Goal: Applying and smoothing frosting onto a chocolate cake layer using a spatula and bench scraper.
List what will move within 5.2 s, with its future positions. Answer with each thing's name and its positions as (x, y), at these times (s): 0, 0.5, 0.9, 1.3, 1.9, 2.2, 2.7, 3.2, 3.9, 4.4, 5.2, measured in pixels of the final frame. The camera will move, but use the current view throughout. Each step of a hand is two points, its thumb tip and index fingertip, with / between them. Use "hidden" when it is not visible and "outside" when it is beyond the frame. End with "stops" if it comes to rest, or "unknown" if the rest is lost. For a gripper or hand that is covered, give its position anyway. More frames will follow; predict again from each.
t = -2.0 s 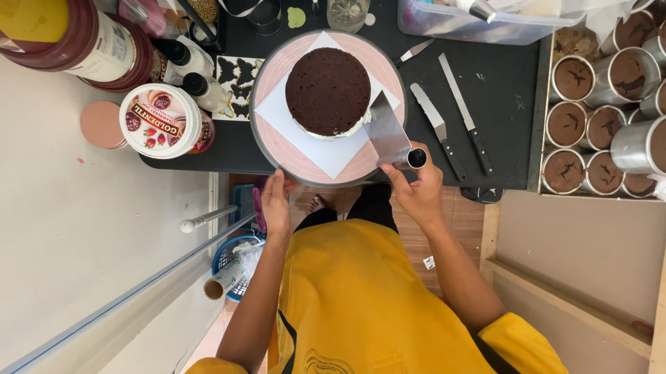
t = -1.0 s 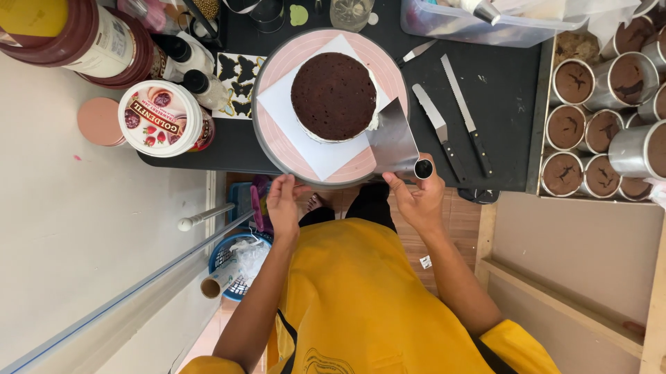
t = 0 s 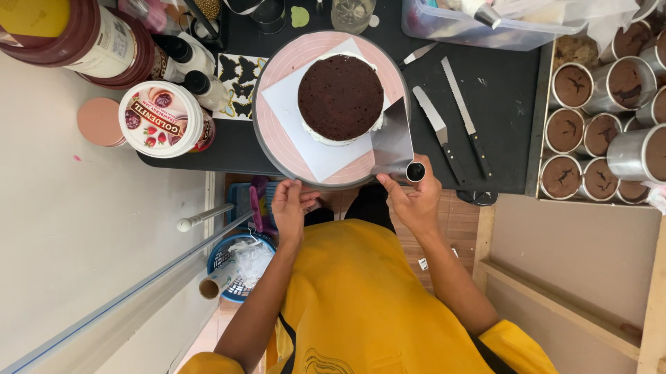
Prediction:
metal bench scraper: (394, 142) (392, 140) (392, 140) (390, 142) (387, 143) (384, 143) (384, 145) (384, 149) (384, 156) (382, 156) (377, 154)
left hand: (298, 183)/(299, 185) (296, 182)/(303, 187) (298, 183)/(300, 186) (311, 190)/(311, 192) (309, 186)/(309, 189) (311, 189)/(309, 190) (301, 183)/(300, 182) (305, 187)/(307, 190) (311, 187)/(308, 184) (314, 199)/(315, 191) (308, 201)/(297, 179)
right hand: (379, 172)/(397, 165) (377, 171)/(395, 162) (375, 172)/(393, 162) (374, 174)/(391, 164) (369, 176)/(387, 166) (369, 175)/(386, 167) (368, 179)/(385, 171) (367, 183)/(384, 174) (367, 188)/(385, 182) (367, 187)/(384, 181) (362, 186)/(380, 179)

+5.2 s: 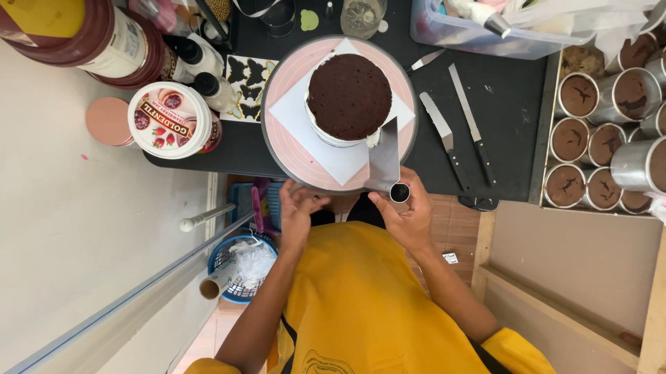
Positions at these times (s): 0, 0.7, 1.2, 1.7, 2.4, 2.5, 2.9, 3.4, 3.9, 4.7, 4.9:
left hand: (312, 204)/(301, 182) (338, 243)/(346, 240) unknown

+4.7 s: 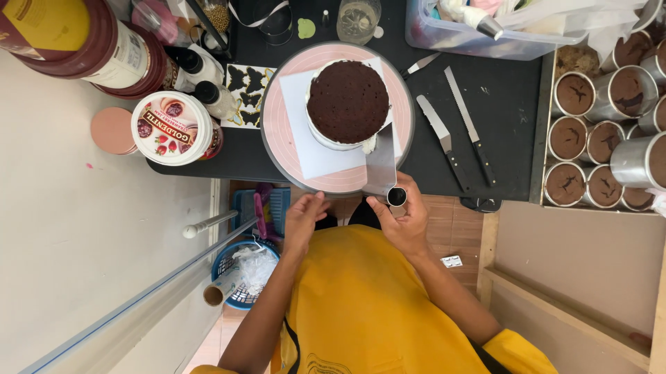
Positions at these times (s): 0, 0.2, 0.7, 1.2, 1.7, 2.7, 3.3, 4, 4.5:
metal bench scraper: (382, 165) (379, 163) (374, 165) (374, 166) (376, 168) (340, 211) (287, 198) (303, 193) (312, 212)
black-handled offset spatula: (443, 141) (443, 141) (443, 141) (443, 141) (443, 141) (443, 141) (443, 141) (394, 219) (396, 169)
left hand: (316, 190)/(316, 198) (300, 185)/(299, 187) (319, 192)/(316, 197) (309, 187)/(310, 192) (315, 190)/(316, 198) (326, 249)/(335, 248) (230, 184)/(259, 165) (272, 176)/(276, 163) (290, 194)/(293, 183)
right hand: (366, 197)/(384, 194) (365, 194)/(382, 191) (364, 196)/(379, 190) (362, 197)/(377, 193) (363, 201)/(377, 197) (335, 247)/(355, 240) (446, 174)/(462, 158) (430, 228)/(422, 210) (423, 192)/(420, 171)

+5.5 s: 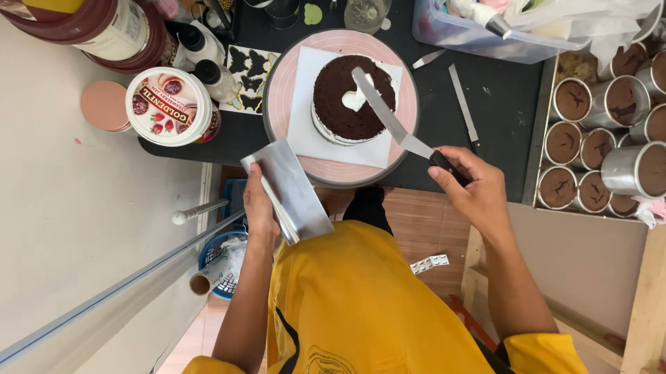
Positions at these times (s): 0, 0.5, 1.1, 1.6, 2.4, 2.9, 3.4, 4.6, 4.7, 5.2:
metal bench scraper: (288, 192) (289, 185) (291, 191) (284, 177) (294, 199) (289, 187) (287, 188) (301, 199) (303, 205) (292, 189)
black-handled offset spatula: (408, 141) (394, 145) (413, 126) (392, 152) (428, 135) (393, 159) (410, 154) (401, 160) (400, 165) (421, 143)
left hand: (254, 165)/(258, 169) (259, 156)/(261, 159) (263, 162)/(271, 164) (251, 151)/(259, 153) (270, 166)/(274, 170) (259, 159)/(266, 163) (257, 159)/(265, 163) (275, 170)/(278, 173) (280, 173)/(282, 176) (263, 161)/(271, 165)
right hand: (430, 169)/(434, 152) (428, 166)/(428, 149) (458, 154)/(454, 142) (433, 171)/(429, 152) (463, 162)/(456, 146) (427, 176)/(423, 161) (447, 175)/(441, 159) (430, 180)/(426, 162) (436, 180)/(430, 163) (449, 171)/(450, 154)

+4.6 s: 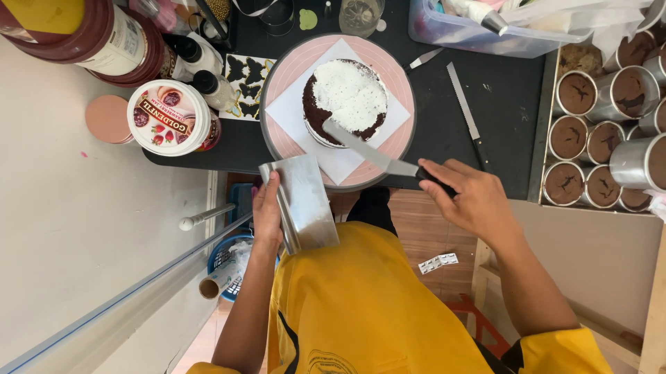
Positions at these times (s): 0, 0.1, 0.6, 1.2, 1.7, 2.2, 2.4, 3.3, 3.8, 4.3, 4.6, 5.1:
metal bench scraper: (301, 204) (303, 209) (292, 194) (292, 191) (294, 195) (292, 194) (290, 190) (294, 203) (295, 199) stops
black-handled offset spatula: (391, 165) (390, 170) (413, 147) (413, 124) (392, 160) (426, 145) (420, 149) (420, 143) (410, 156) (420, 127) (402, 134) (401, 154)
left hand: (274, 176)/(278, 179) (279, 178)/(282, 182) (261, 168)/(270, 171) (260, 167)/(269, 169) (263, 169)/(271, 173) (262, 169)/(270, 173) (257, 165)/(267, 168) (271, 169)/(271, 171) (264, 179)/(267, 179) (268, 173)/(269, 173) (266, 175)/(268, 177) (265, 173)/(272, 172)
right hand: (425, 182)/(421, 165) (431, 182)/(424, 165) (445, 173)/(446, 155) (452, 142)/(448, 128) (427, 176)/(426, 159) (472, 161)/(465, 142) (456, 169)/(456, 151) (455, 162)/(452, 149) (443, 175)/(443, 161) (459, 144)/(456, 131) (442, 139)/(439, 132) (448, 158)/(437, 143)

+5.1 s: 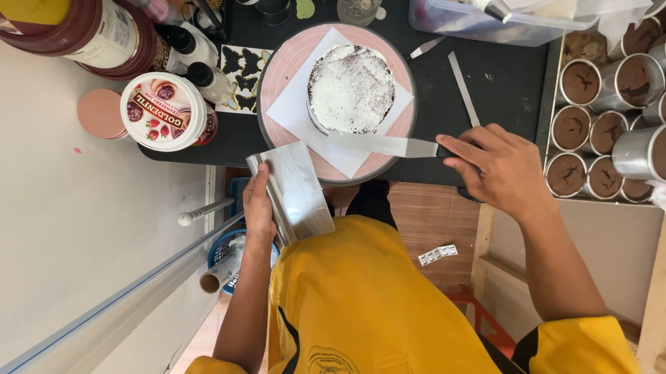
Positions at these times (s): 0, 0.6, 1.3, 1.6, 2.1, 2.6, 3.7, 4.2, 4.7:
metal bench scraper: (293, 191) (310, 213) (298, 208) (288, 188) (289, 192) (289, 196) (292, 206) (290, 188) (302, 200)
black-handled offset spatula: (404, 148) (429, 138) (424, 136) (387, 165) (382, 171) (373, 160) (398, 148) (395, 156) (365, 164)
left hand: (264, 168)/(271, 167) (290, 182)/(299, 181) (274, 177)/(277, 180) (259, 162)/(261, 166) (259, 164)/(264, 167) (261, 169)/(268, 172) (268, 178)/(274, 182) (259, 162)/(265, 165) (276, 178)/(279, 175)
right hand: (451, 152)/(441, 137) (473, 153)/(469, 135) (465, 154)/(459, 140) (429, 180)/(423, 163) (425, 182)/(422, 165) (414, 171)/(410, 154) (434, 164)/(431, 147) (428, 181)/(429, 162) (399, 186)/(398, 166)

